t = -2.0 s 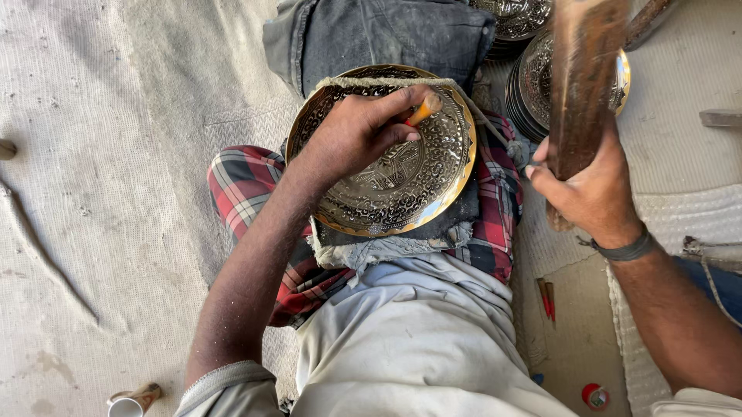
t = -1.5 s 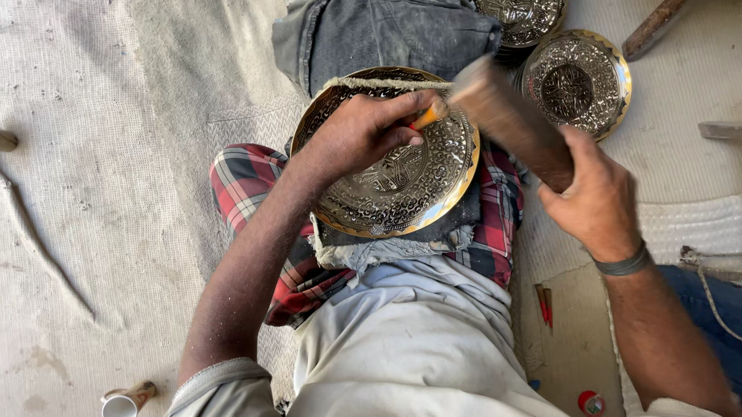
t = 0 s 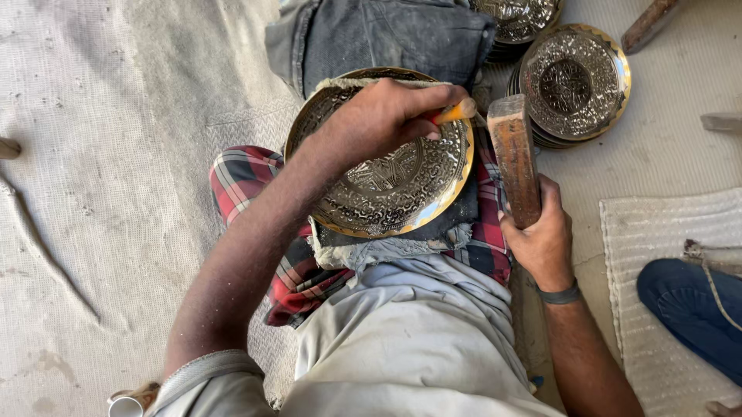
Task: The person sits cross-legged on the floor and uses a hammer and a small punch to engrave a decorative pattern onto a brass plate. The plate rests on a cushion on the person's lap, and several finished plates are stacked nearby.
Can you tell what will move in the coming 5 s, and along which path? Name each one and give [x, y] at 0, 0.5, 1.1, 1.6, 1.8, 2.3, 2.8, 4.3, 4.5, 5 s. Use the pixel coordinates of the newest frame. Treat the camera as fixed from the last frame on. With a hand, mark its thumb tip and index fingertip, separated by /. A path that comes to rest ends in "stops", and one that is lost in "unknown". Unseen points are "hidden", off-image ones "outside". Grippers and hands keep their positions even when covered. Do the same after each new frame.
wooden bar mallet: [518, 174] [528, 159] [518, 144] [580, 92] [569, 93] [560, 133] [518, 121] [565, 95] [616, 95] [518, 117]
orange-handled engraving punch: [452, 114] [466, 133] [460, 120] [413, 109] [400, 110] [430, 105] [425, 111] [420, 111] stops
left hand: [441, 134]/[464, 90] [448, 136]/[479, 117] [441, 132]/[474, 106] [418, 133]/[415, 89] [409, 133]/[398, 89] [428, 136]/[434, 84] [425, 134]/[432, 85] [418, 140]/[424, 93] [415, 140]/[420, 95] [413, 142]/[418, 95]
right hand: [505, 211]/[533, 176] [513, 192]/[546, 162] [519, 192]/[543, 148] [559, 146]/[598, 85] [547, 138]/[580, 76] [553, 188]/[581, 139] [550, 165]/[560, 108] [547, 147]/[573, 104] [529, 159]/[559, 111] [533, 173]/[553, 119]

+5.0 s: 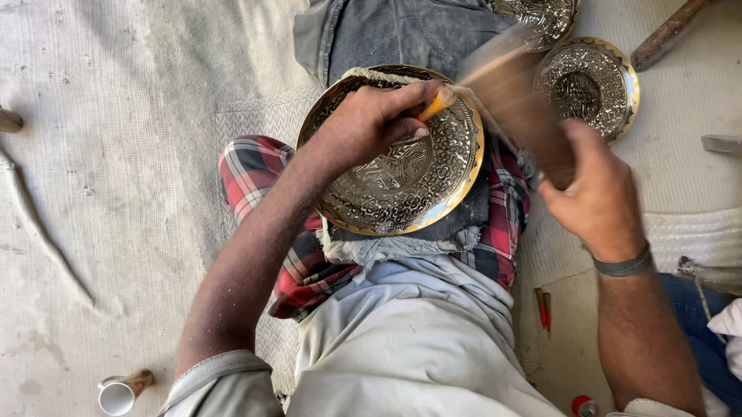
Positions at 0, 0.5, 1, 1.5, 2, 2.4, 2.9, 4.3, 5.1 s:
wooden bar mallet: [531, 119] [540, 122] [521, 126] [619, 60] [624, 56] [532, 82] [538, 87] [543, 100] [545, 98]
orange-handled engraving punch: [434, 108] [424, 118] [397, 92] [409, 94] [412, 89] [409, 94] [415, 96] stops
left hand: [427, 137]/[437, 90] [423, 140]/[434, 95] [410, 113]/[390, 69] [418, 118]/[404, 71] [418, 115]/[406, 71] [418, 112]/[411, 74] [421, 112]/[411, 70] [421, 119]/[417, 70] [421, 124]/[419, 73]
right hand: [541, 176]/[567, 124] [541, 173]/[574, 122] [538, 179]/[560, 122] [543, 108]/[578, 39] [553, 109]/[573, 33] [579, 128]/[578, 55] [593, 121]/[587, 71] [578, 148]/[585, 72] [588, 150]/[588, 77]

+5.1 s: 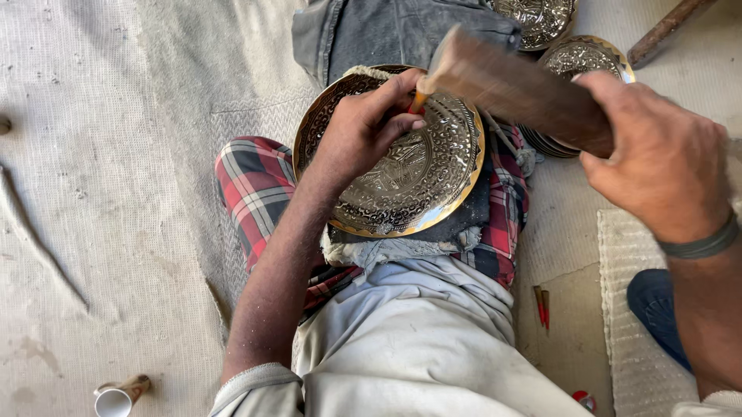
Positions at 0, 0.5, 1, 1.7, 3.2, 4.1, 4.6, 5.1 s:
wooden bar mallet: [545, 102] [618, 73] [533, 103] [533, 102] [542, 103] [569, 76] [625, 59] [530, 110]
right hand: [585, 153]/[588, 82] [564, 137]/[595, 82] [573, 155]/[575, 92] [573, 145]/[569, 78] [579, 136]/[571, 82] [573, 130]/[591, 64] [555, 131]/[587, 78] [554, 157]/[567, 88]

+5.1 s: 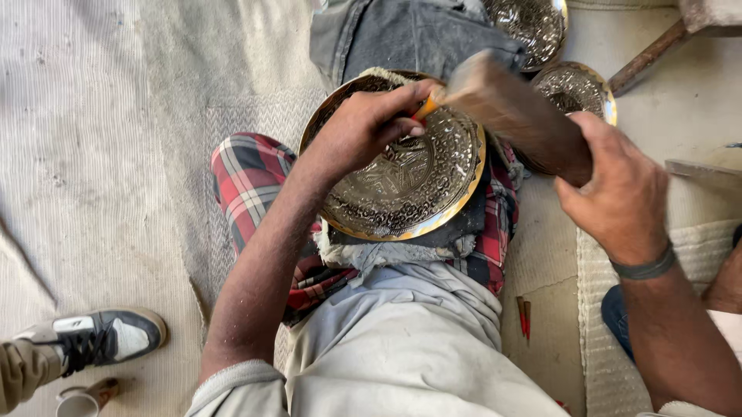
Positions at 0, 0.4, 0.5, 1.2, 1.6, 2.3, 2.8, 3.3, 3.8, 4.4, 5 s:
wooden bar mallet: [536, 127] [588, 99] [660, 88] [631, 71] [533, 120] [539, 114] [574, 99] [558, 85] [614, 63] [536, 108] [638, 76]
orange-handled engraving punch: [427, 109] [428, 100] [429, 99] [427, 99] [427, 103] [425, 101] [428, 94] [432, 89] [429, 88] [429, 97] [434, 92]
left hand: [426, 130]/[441, 86] [425, 127]/[435, 79] [425, 128]/[435, 80] [425, 124]/[436, 75] [426, 129]/[437, 79] [424, 126]/[440, 81] [421, 122]/[431, 69] [421, 117]/[432, 74] [423, 118]/[435, 67] stops
right hand: [554, 172]/[573, 109] [563, 156]/[600, 106] [571, 142]/[619, 92] [566, 140]/[605, 91] [562, 161]/[570, 104] [557, 169]/[585, 101] [561, 160]/[607, 94] [553, 140]/[585, 84] [556, 142]/[586, 89] [567, 154]/[581, 100] [560, 148]/[596, 108]

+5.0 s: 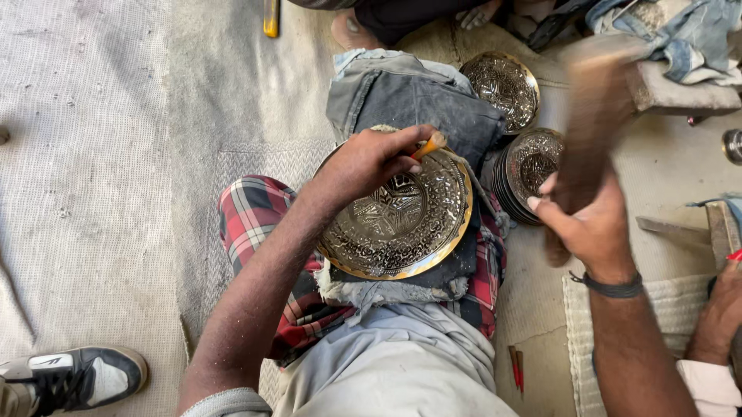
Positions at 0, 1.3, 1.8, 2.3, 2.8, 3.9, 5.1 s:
wooden bar mallet: [589, 139] [509, 177] [518, 137] [512, 146] [499, 137] [507, 192] [512, 190]
orange-handled engraving punch: [427, 148] [402, 151] [395, 152] [399, 151] [397, 151] [438, 159] [433, 159]
left hand: [420, 167]/[431, 130] [407, 169]/[399, 134] [401, 167]/[393, 132] [401, 168]/[393, 131] [401, 168]/[396, 130] [425, 174]/[448, 144] [425, 172]/[446, 142]
right hand: [534, 195]/[560, 163] [514, 221]/[537, 170] [548, 160]/[532, 104] [551, 183]/[539, 120] [540, 189]/[538, 124] [515, 234]/[535, 193] [519, 232]/[544, 194]

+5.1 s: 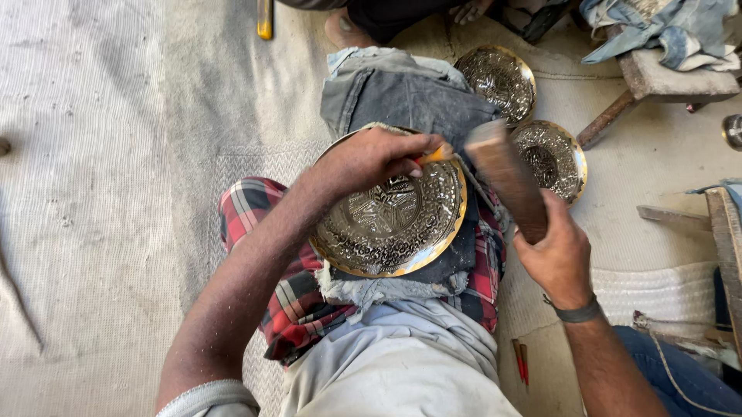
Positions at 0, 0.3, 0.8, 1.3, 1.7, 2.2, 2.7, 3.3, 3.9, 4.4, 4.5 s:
wooden bar mallet: [512, 188] [518, 180] [512, 168] [541, 148] [513, 163] [499, 169] [486, 149] [467, 114] [482, 117] [485, 139] [501, 142]
orange-handled engraving punch: [432, 156] [429, 151] [421, 151] [421, 148] [421, 149] [417, 149] [367, 141] [368, 144] [373, 146] [376, 150] [381, 146]
left hand: [425, 169]/[445, 140] [426, 170]/[441, 133] [419, 172]/[428, 133] [419, 172]/[427, 133] [417, 172]/[427, 134] [413, 166]/[419, 131] [382, 159]/[364, 126] [380, 160]/[365, 132] [386, 163]/[369, 131] stops
right hand: [520, 230]/[544, 190] [515, 229]/[532, 187] [538, 209]/[540, 157] [534, 201]/[558, 152] [535, 213]/[550, 160] [529, 217]/[540, 166] [503, 184]/[511, 133] [504, 162]/[492, 92] [528, 165]/[511, 100] [533, 175]/[511, 105] [545, 181]/[527, 115]

